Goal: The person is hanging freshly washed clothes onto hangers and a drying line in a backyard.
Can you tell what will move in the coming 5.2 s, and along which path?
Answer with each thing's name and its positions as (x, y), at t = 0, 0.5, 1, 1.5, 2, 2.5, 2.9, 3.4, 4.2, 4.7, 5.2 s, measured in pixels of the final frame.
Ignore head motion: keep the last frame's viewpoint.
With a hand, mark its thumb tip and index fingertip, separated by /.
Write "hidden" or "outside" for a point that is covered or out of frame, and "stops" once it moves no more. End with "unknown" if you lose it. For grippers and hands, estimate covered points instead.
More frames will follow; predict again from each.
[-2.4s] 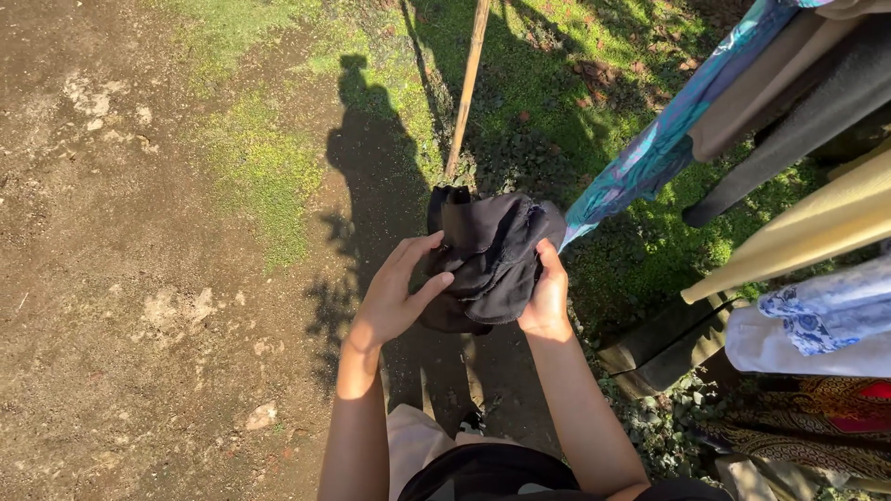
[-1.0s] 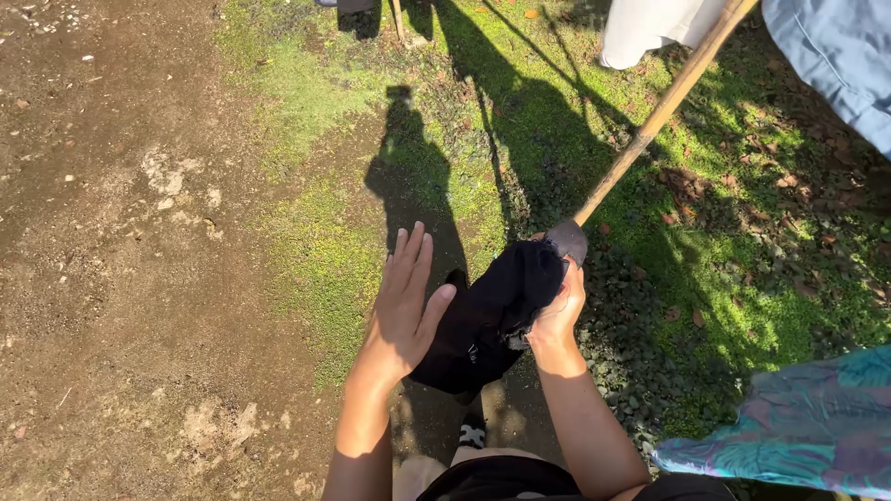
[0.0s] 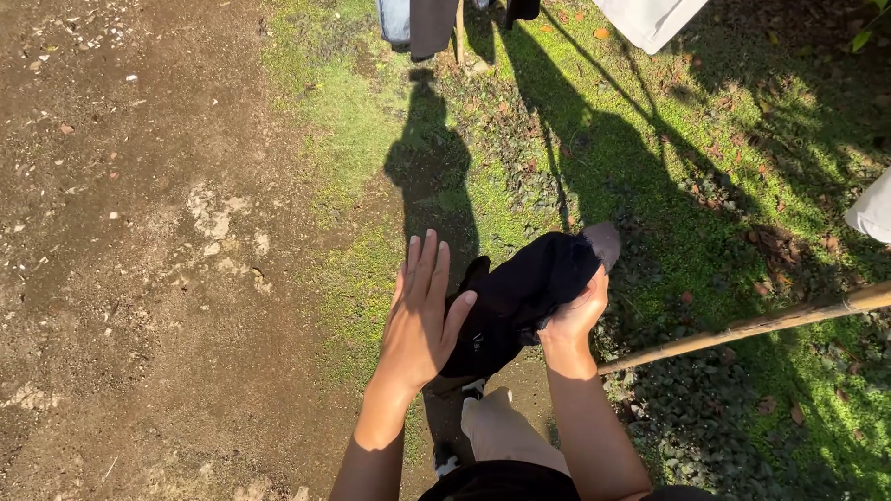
black trousers: (526, 296) (471, 217) (388, 123) (364, 52) outside outside outside outside outside outside outside
left hand: (469, 297)/(441, 248) (408, 197)/(401, 165) (345, 100)/(343, 81) (328, 13)/(330, 1) outside outside outside outside outside outside outside
right hand: (600, 263)/(575, 251) (520, 183)/(498, 178) (425, 87)/(411, 83) (391, 15)/(379, 13) outside outside outside outside outside outside outside

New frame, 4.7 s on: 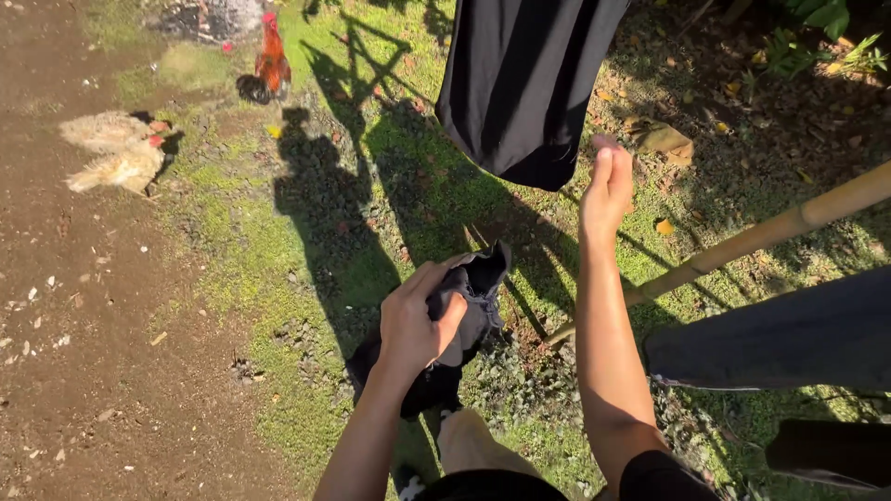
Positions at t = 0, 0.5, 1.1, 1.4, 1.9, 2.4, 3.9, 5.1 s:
black trousers: (452, 327) (457, 259) (463, 251) (460, 246) (463, 229) (434, 211) (470, 107) (633, 21)
left hand: (467, 298)/(463, 263) (465, 237)/(460, 204) (473, 221)/(474, 197) (473, 212)/(478, 187) (465, 207)/(468, 177) (436, 183)/(435, 157) (460, 78)/(461, 93) outside/(633, 13)
right hand: (600, 153)/(590, 143) (583, 144)/(564, 154) (592, 182)/(575, 178) (597, 197)/(585, 189) (557, 187)/(537, 174) (551, 192)/(539, 187) (556, 72)/(552, 70) (623, 28)/(618, 35)

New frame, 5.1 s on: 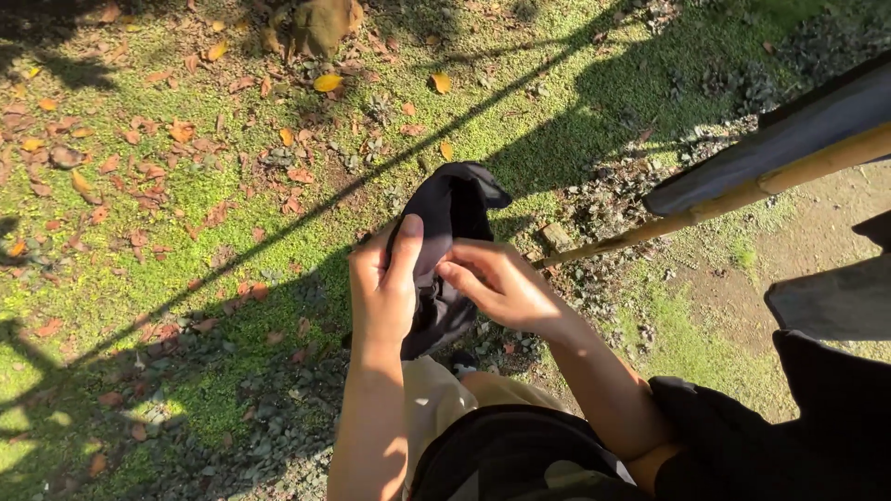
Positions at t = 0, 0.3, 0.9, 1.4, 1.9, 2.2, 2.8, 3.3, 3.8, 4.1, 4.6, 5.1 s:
black trousers: (448, 250) (458, 190) (487, 90) (554, 40) (588, 13) outside outside outside outside outside outside outside
left hand: (411, 220)/(426, 243) (462, 157)/(477, 164) (488, 152)/(517, 99) (543, 29)/(548, 5) (627, 64)/(641, 37) (603, 7)/outside outside outside outside outside outside outside
right hand: (445, 268)/(438, 267) (434, 221)/(431, 210) (527, 55)/(517, 40) (548, 57)/(541, 34) (559, 2)/outside outside outside outside outside outside outside outside

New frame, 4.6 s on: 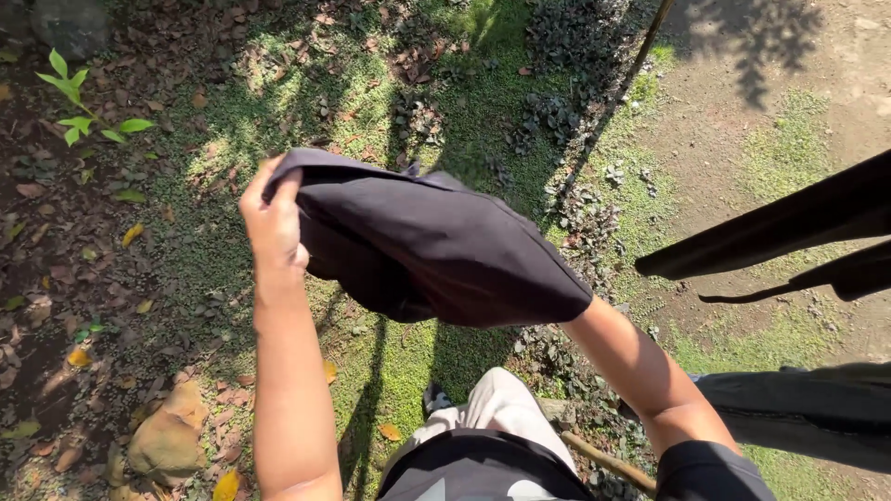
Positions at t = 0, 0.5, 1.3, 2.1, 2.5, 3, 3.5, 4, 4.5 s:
black trousers: (432, 244) (343, 203) (410, 224) (461, 216) (483, 193) (426, 264) (389, 270) (372, 245) (384, 213)
left hand: (303, 177)/(302, 164) (87, 159)/(58, 136) (399, 115)/(387, 66) (373, 206)/(383, 193) (388, 172)/(422, 161) (386, 130)/(404, 143) (413, 167)/(421, 182) (300, 192)/(293, 205) (320, 168)/(305, 171)
right hand: (428, 241)/(409, 208) (582, 190)/(540, 142) (394, 175)/(385, 102) (479, 116)/(471, 81) (562, 56)/(577, 29) (438, 199)/(430, 198) (364, 270)/(343, 259) (318, 207)/(311, 198) (313, 163)/(280, 140)

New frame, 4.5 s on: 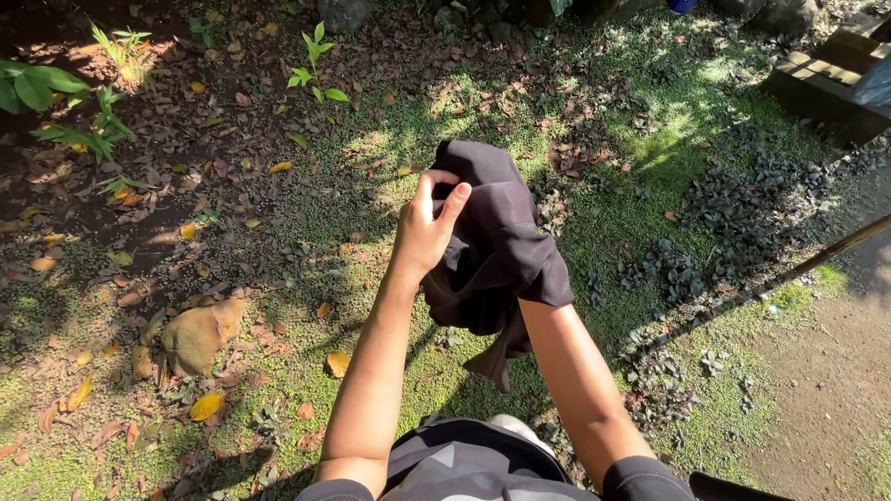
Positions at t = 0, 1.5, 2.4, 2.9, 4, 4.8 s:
black trousers: (494, 250) (468, 258) (463, 249) (462, 246) (467, 235) (472, 255)
left hand: (467, 190)/(453, 186) (430, 208)/(426, 209) (432, 208)/(404, 201) (444, 211)/(436, 200) (442, 203)/(404, 179) (460, 218)/(455, 211)
right hand: (467, 183)/(454, 155) (426, 225)/(423, 213) (431, 222)/(416, 216) (446, 230)/(432, 222) (439, 198)/(427, 178) (458, 215)/(442, 206)

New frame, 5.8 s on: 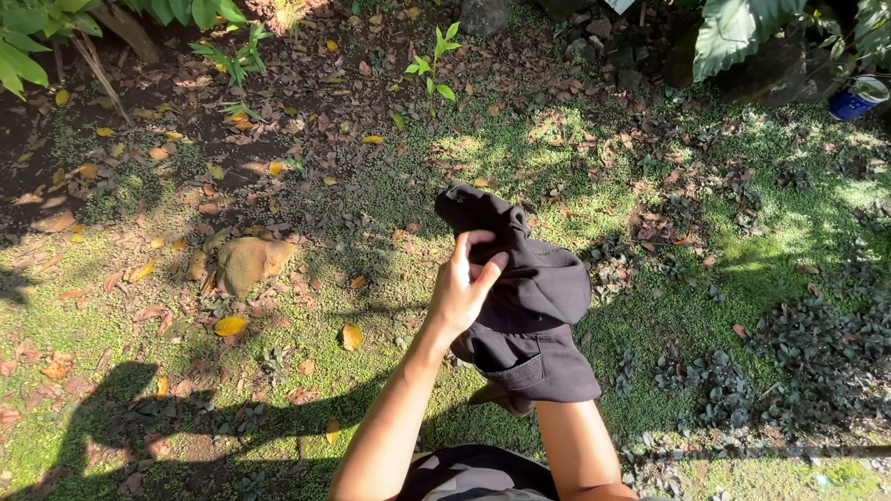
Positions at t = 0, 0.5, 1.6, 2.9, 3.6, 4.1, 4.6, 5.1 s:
black trousers: (523, 303) (510, 310) (487, 291) (385, 267) (380, 263) (377, 272) (356, 258) (371, 273)
left hand: (501, 260)/(487, 241) (514, 284)/(510, 266) (445, 223)/(442, 220) (160, 170)/(154, 162) (157, 179)/(151, 172) (297, 195)/(285, 174) (288, 174)/(288, 211) (312, 179)/(306, 212)
right hand: (506, 266)/(503, 241) (482, 321)/(480, 298) (446, 307)/(434, 239) (391, 268)/(393, 261) (520, 130)/(493, 113) (353, 111)/(319, 67) (367, 153)/(345, 104) (389, 198)/(401, 161)

